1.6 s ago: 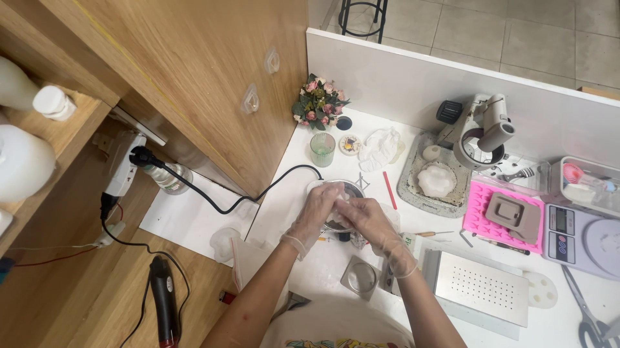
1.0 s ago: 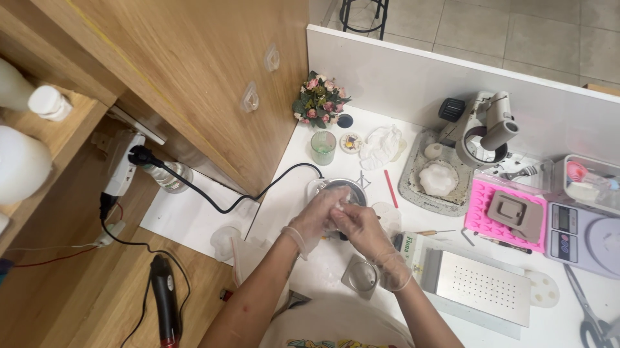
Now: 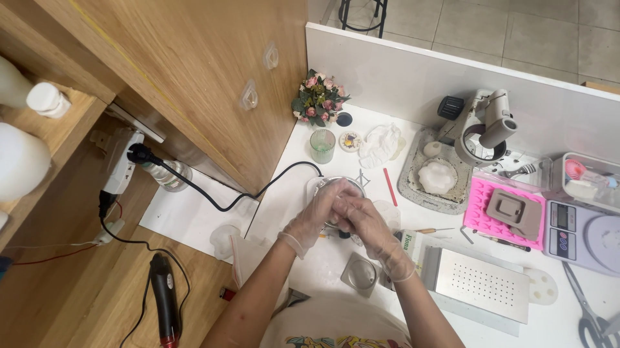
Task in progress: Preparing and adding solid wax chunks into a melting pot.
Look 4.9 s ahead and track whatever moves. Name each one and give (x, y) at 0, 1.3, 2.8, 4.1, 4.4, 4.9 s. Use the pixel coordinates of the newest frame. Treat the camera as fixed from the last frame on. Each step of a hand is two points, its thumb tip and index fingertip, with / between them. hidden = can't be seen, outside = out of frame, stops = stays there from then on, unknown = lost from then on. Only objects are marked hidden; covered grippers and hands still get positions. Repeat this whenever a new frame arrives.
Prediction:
thin brown stirring stick: hidden hidden (371, 190) (353, 209) (369, 191) (371, 201)
bunch of white wax chunks: hidden (327, 195) (342, 205) (339, 205) (339, 205) (329, 208)
left hand: (343, 180)/(354, 202) (316, 165)/(347, 178) (320, 200)/(324, 197) (319, 242)/(307, 227) stops
right hand: (337, 200)/(337, 221) (329, 206)/(335, 208) (379, 189)/(381, 190) (380, 204)/(372, 207) (384, 191)/(378, 190) (353, 199)/(360, 184)

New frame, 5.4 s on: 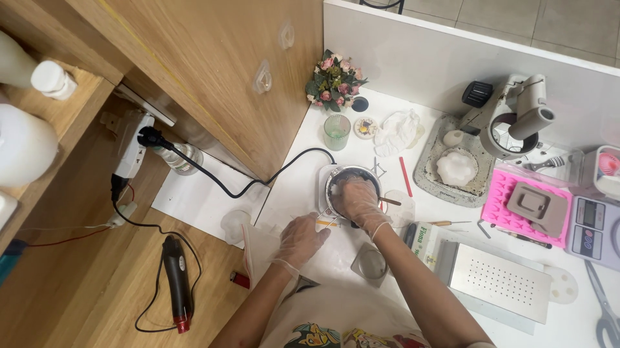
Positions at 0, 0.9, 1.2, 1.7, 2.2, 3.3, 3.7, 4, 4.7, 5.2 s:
small white wax piece: hidden hidden hidden (345, 185) (359, 189) (358, 185) (365, 181) (360, 183) (356, 182) hidden
left hand: (327, 231)/(314, 217) (322, 228)/(309, 214) (322, 229)/(310, 216) (344, 194)/(343, 169) (361, 202)/(362, 179) (356, 198)/(364, 180) (365, 193)/(368, 170) (360, 192)/(357, 174) (356, 189)/(352, 175) (360, 181)/(361, 168)
right hand: (333, 198)/(341, 191) (342, 198)/(346, 192) (342, 199)/(341, 185) (351, 187)/(346, 187) (369, 193)/(366, 188) (593, 195)/(588, 197) (559, 157)/(558, 153) (552, 152)/(555, 152) (557, 138)/(556, 138) (584, 158)/(577, 167)

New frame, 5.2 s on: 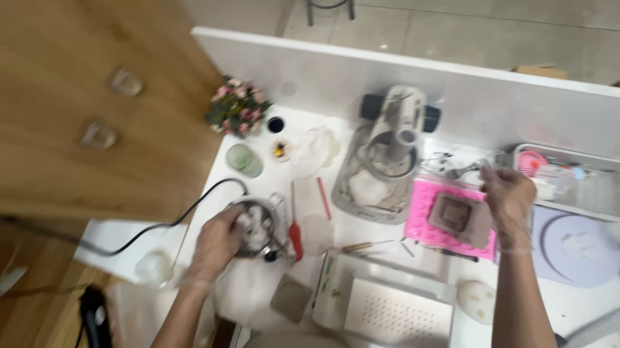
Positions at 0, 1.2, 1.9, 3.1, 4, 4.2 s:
thin brown stirring stick: (268, 242) hidden hidden (252, 249) (249, 242) (242, 256)
bunch of white wax chunks: (254, 230) (249, 230) (250, 232) (243, 237) stops
left hand: (238, 225)/(241, 209) (236, 261)/(230, 239) (218, 272)/(214, 249) (200, 283)/(198, 261) stops
right hand: (485, 168)/(483, 178) (248, 234)/(252, 229) (264, 232)/(265, 225) (263, 245)/(257, 245) (263, 235)/(255, 237) (249, 253)/(247, 249)

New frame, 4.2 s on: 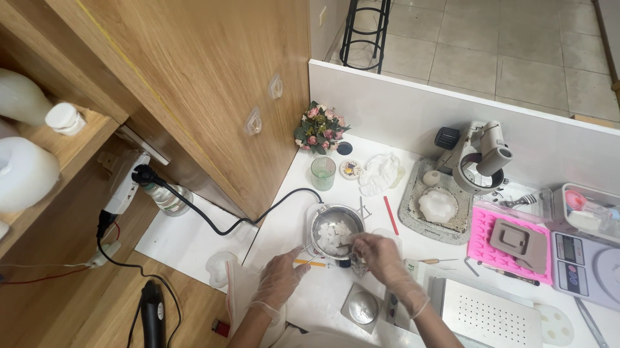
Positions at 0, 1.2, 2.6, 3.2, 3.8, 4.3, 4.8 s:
thin brown stirring stick: (346, 245) (361, 220) (348, 244) (344, 232) (354, 226) (360, 237) (359, 229)
right hand: (357, 240)/(351, 238) (370, 223)/(363, 220) (368, 240)/(357, 241) (360, 234)/(353, 229) (365, 231)/(361, 227) (373, 229)/(370, 230) (376, 229)/(367, 229)

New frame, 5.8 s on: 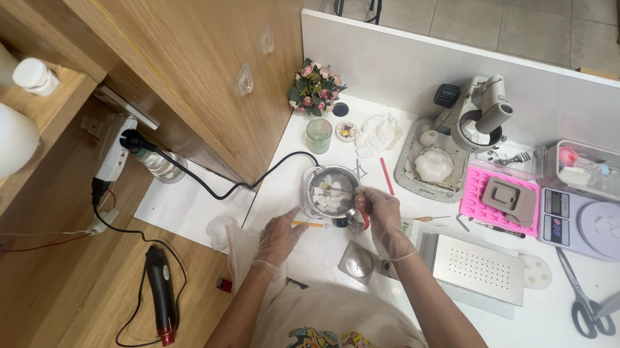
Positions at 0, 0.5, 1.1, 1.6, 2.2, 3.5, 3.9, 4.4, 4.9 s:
thin brown stirring stick: (343, 190) (351, 200) (352, 181) (346, 205) (354, 182) (344, 207) (353, 182) (350, 202) (346, 185)
right hand: (369, 194)/(356, 193) (368, 190)/(360, 194) (369, 184)/(362, 182) (363, 197)/(354, 201) (364, 186)/(361, 181) (359, 202)/(350, 204) (368, 187)/(361, 184) (367, 195)/(358, 197) (368, 192)/(358, 190)

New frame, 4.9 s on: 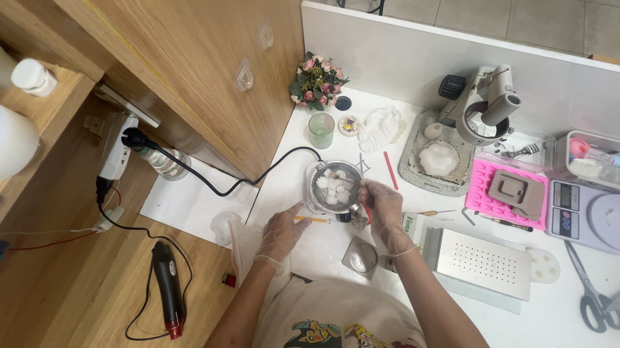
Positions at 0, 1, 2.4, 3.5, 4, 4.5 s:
thin brown stirring stick: (349, 180) (343, 196) (353, 184) (357, 184) (345, 187) (354, 198)
right hand: (371, 186)/(361, 185) (347, 200)/(345, 194) (368, 182)/(362, 179) (369, 185)/(365, 181) (371, 192)/(359, 190) (373, 192)/(366, 192)

